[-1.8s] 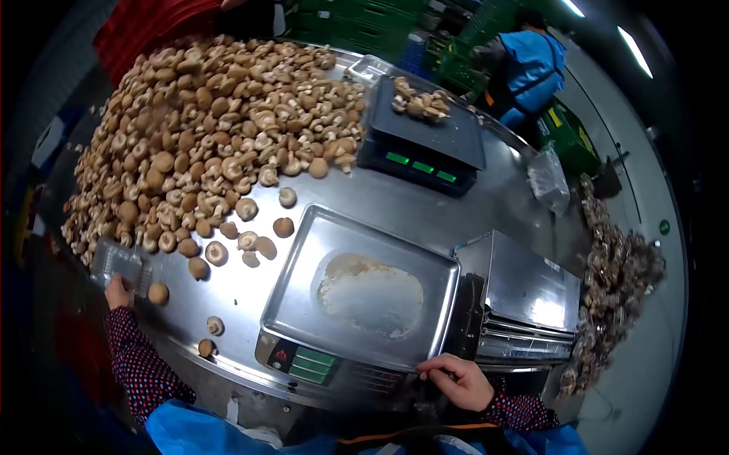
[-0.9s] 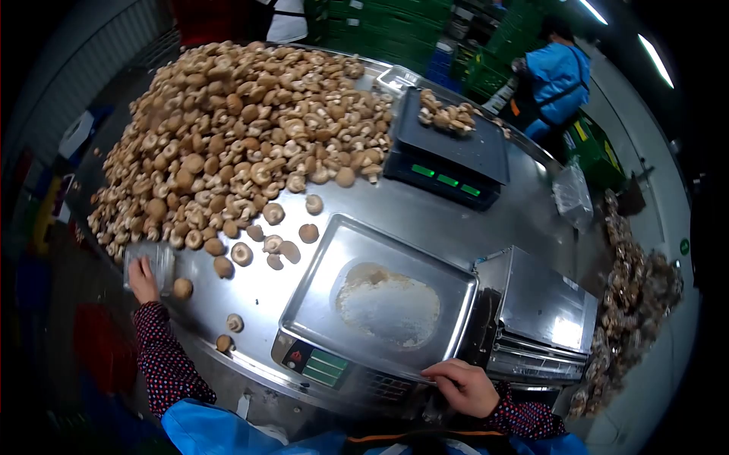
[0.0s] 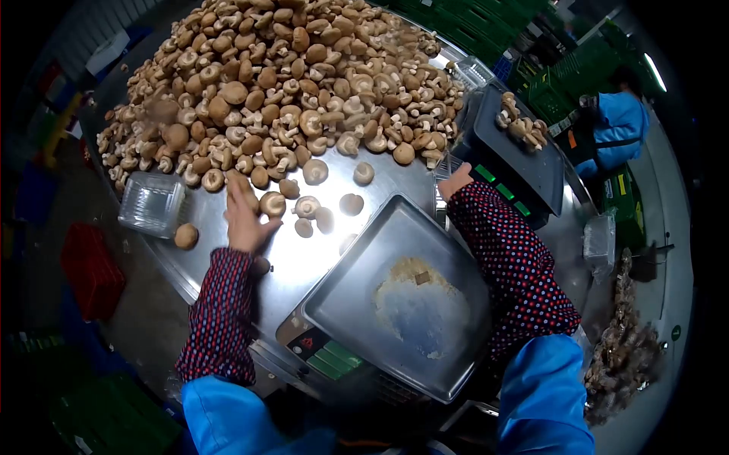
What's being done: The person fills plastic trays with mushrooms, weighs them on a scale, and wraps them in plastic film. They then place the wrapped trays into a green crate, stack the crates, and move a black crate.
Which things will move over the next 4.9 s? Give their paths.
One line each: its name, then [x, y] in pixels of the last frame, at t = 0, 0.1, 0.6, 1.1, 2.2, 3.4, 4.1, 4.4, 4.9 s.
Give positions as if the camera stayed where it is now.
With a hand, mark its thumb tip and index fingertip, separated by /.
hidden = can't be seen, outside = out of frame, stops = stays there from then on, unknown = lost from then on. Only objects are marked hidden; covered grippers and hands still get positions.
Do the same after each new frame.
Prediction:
clear plastic mushroom tray: [449, 182] [445, 178] [408, 171] [430, 177] [433, 302] [433, 302] [433, 302] [433, 302] [493, 311]
left hand: [276, 222]/[233, 178] [291, 197]/[248, 155] [406, 153]/[395, 107] [384, 154]/[392, 130] [466, 382]/[482, 361] [464, 397]/[472, 377] [273, 389]/[269, 370] [240, 414]/[240, 380] [500, 323]/[477, 292]
right hand: [447, 184]/[467, 170] [439, 172]/[458, 164] [410, 151]/[411, 146] [445, 194]/[439, 186] [476, 420]/[470, 402] [469, 355]/[477, 344] [578, 369]/[582, 348] [550, 356]/[537, 329] [530, 351]/[537, 307]

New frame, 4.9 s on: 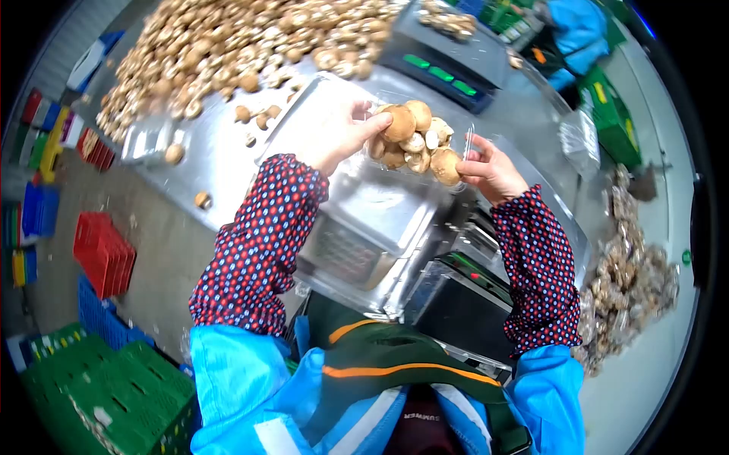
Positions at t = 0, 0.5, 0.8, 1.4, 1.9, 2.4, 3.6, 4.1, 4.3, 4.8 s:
clear plastic mushroom tray: [416, 141] [561, 243] [562, 245] [562, 245] [562, 245] [557, 251] [460, 358] [527, 372] [527, 377] [547, 372]
clear plastic mushroom tray: [447, 19] [447, 19] [447, 19] [447, 19] [447, 19] [447, 19] [447, 19] [560, 246] [556, 259] [543, 221]
sheet of clear plastic film: hidden hidden [536, 289] [549, 296] [621, 260] [561, 252] [461, 358] [525, 369] [527, 375] [548, 372]
left hand: [390, 116]/[374, 107] [558, 242]/[556, 220] [513, 264]/[507, 255] [523, 285]/[521, 292] [621, 229]/[627, 227] [575, 222]/[561, 218] [451, 349]/[450, 353] [497, 327]/[489, 318] [514, 315]/[509, 301] [546, 237]/[561, 219]
right hand: [462, 169]/[470, 140] [574, 266]/[577, 254] [564, 306]/[567, 312] [576, 323]/[576, 338] [636, 312]/[638, 304] [582, 248]/[572, 241] [484, 371]/[482, 364] [519, 401]/[528, 371] [519, 402]/[526, 379] [551, 391]/[545, 385]

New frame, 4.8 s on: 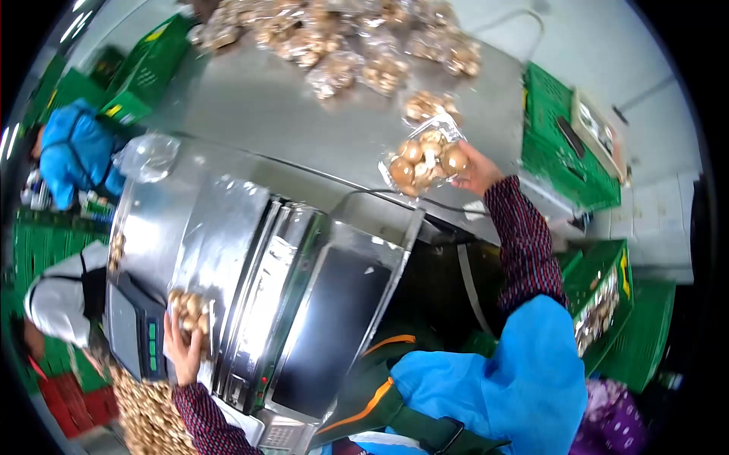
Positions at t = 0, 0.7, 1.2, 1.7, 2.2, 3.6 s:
clear plastic mushroom tray: [424, 159] [387, 127] [387, 127] [387, 127] [387, 127] hidden
clear plastic mushroom tray: [190, 321] [204, 293] [204, 293] [205, 296] [285, 361] [305, 256]
sheet of clear plastic film: [424, 159] [387, 127] [387, 127] [387, 127] [387, 127] hidden
sheet of clear plastic film: hidden [236, 334] [252, 374] [202, 299] [271, 372] [298, 277]
left hand: [196, 333]/[175, 313] [222, 390]/[217, 396] [249, 444]/[258, 452] [166, 314]/[176, 304] [231, 414]/[235, 380] outside/[237, 453]
right hand: [460, 148]/[451, 152] [267, 248]/[274, 234] [320, 281]/[341, 282] [179, 265]/[180, 269] [269, 311]/[271, 314] [322, 285]/[308, 279]

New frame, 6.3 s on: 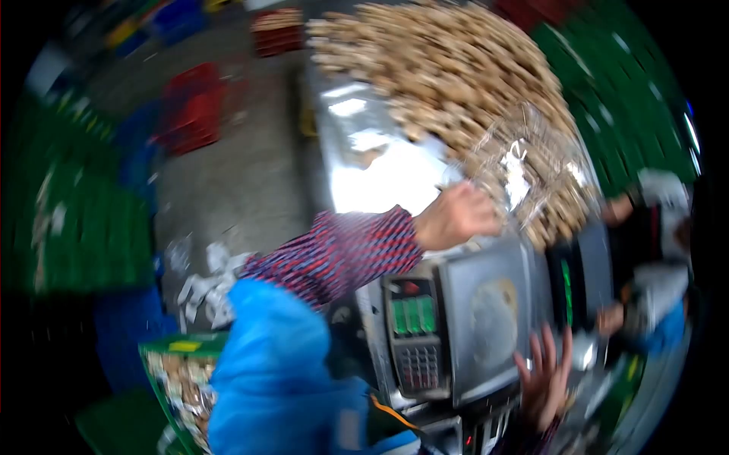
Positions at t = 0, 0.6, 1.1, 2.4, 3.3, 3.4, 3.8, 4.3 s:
clear plastic mushroom tray: [526, 176] [560, 282] [523, 233] [507, 195] [543, 246] [525, 285] [508, 318] [508, 318]
left hand: [479, 224]/[480, 222] [420, 240]/[430, 191] [482, 182]/[470, 135] [521, 172]/[515, 151] [538, 258]/[571, 222] [524, 299]/[556, 271] [495, 337]/[519, 330] [366, 240]/[377, 227]
right hand: [553, 353]/[560, 333] [563, 285]/[573, 283] [531, 228]/[530, 228] [522, 192]/[513, 188] [536, 271]/[541, 262] [516, 304]/[520, 296] [477, 380]/[470, 370] [525, 414]/[528, 405]

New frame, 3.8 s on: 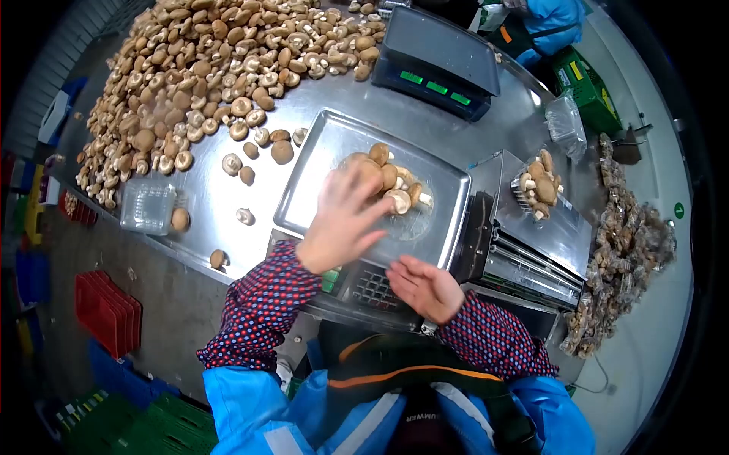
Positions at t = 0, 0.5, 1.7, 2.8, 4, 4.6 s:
clear plastic mushroom tray: [385, 182] [385, 182] [384, 186] [366, 186] stops
clear plastic mushroom tray: [539, 184] [539, 184] [539, 184] [575, 246] [560, 233] [559, 326]
left hand: [370, 227]/[379, 198] [235, 267]/[228, 252] [364, 188]/[340, 152] [569, 267]/[580, 231] [572, 199]/[565, 202] [554, 320]/[540, 315]
right hand: [414, 263]/[401, 260] [492, 247]/[485, 236] [429, 215]/[438, 192] [582, 268]/[582, 257] [570, 213]/[567, 207] [579, 321]/[571, 308]

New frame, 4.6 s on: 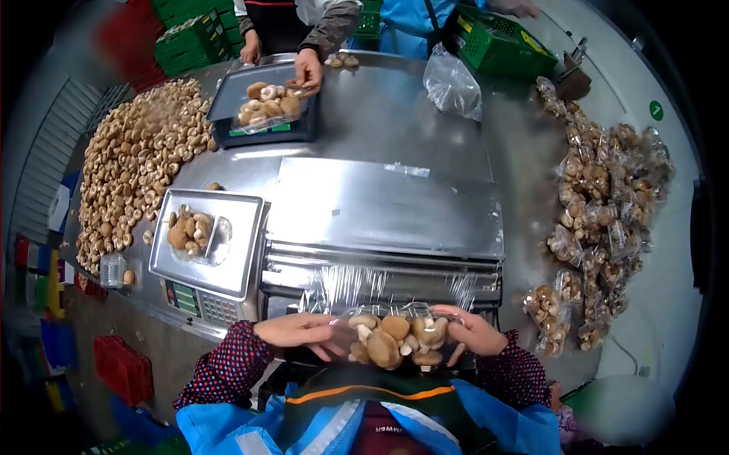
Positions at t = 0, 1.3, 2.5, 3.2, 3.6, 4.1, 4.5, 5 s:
clear plastic mushroom tray: [395, 339] [436, 370] hidden hidden hidden hidden hidden hidden
clear plastic mushroom tray: [270, 106] [270, 106] [431, 236] [410, 233] stops
left hand: [333, 329]/[349, 325] [393, 324]/[403, 293] [406, 238]/[421, 195] [269, 342]/[275, 336] [280, 373]/[286, 371] [201, 395]/[202, 396] [206, 444]/[208, 449] outside
right hand: [448, 328]/[435, 309] [478, 379]/[466, 360] [483, 313]/[487, 303] [389, 420]/[394, 419] outside outside outside outside

